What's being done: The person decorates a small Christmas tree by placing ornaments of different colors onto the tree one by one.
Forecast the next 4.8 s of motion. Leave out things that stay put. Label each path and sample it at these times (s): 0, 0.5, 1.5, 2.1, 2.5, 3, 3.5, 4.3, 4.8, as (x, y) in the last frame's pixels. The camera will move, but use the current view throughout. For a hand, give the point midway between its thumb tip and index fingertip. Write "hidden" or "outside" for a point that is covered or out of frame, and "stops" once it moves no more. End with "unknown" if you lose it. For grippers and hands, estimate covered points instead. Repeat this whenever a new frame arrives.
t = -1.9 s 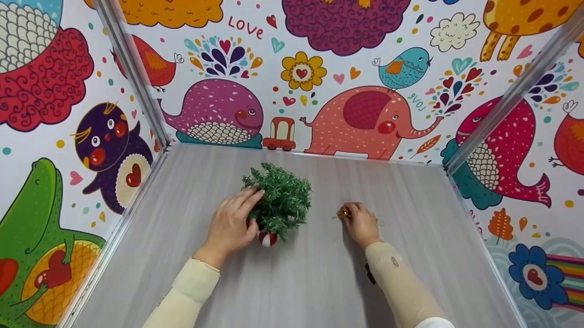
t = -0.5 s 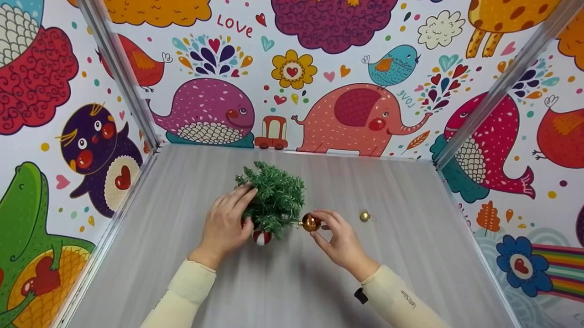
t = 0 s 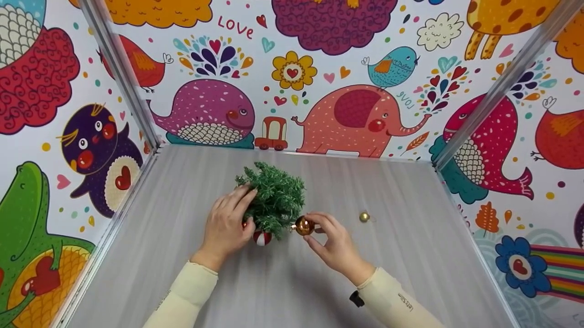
shiny copper ball ornament: (304, 226) (298, 227) (294, 231) (293, 237) (291, 243) (284, 251) (289, 243) (290, 233) (291, 221)
left hand: (253, 207) (266, 221) (280, 236) (277, 229) (283, 233) (284, 231) (280, 232) (283, 221) (285, 208)
right hand: (305, 230) (299, 232) (295, 235) (295, 240) (293, 245) (285, 240) (291, 235) (295, 223) (297, 210)

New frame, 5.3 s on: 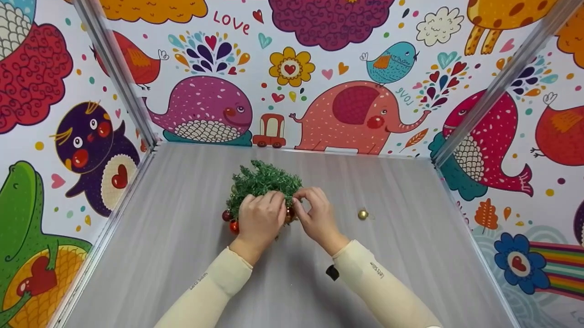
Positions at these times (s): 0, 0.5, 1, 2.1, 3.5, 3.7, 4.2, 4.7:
left hand: (282, 202) (281, 204) (282, 207) (265, 213) stops
right hand: (293, 202) (290, 206) (292, 206) (331, 223) (365, 219) stops

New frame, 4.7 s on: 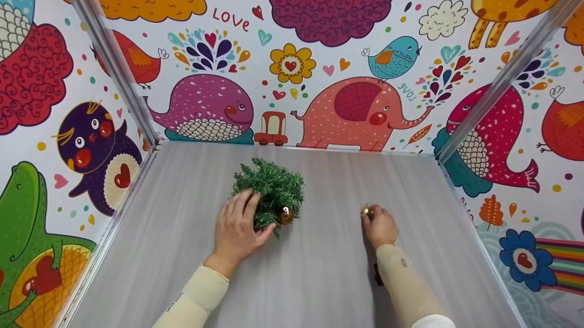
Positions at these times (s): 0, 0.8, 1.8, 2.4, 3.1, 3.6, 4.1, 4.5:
small gold ball ornament: (366, 212) (366, 212) (366, 212) (350, 210) (317, 221) (296, 235) (283, 239) (277, 240)
right hand: (367, 217) (367, 217) (367, 217) (350, 215) (318, 227) (296, 240) (283, 244) (278, 244)

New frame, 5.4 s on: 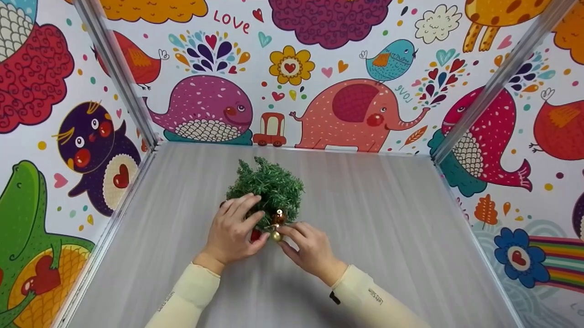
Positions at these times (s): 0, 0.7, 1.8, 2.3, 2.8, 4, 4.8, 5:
small gold ball ornament: (276, 236) (276, 237) (276, 235) (274, 236) (275, 238) (267, 234) (259, 232) (260, 231)
left hand: (265, 226) (265, 228) (268, 227) (266, 227) (264, 230) (265, 234) (253, 228) (253, 226)
right hand: (277, 240) (277, 241) (276, 234) (274, 234) (276, 232) (274, 232) (269, 227) (270, 225)

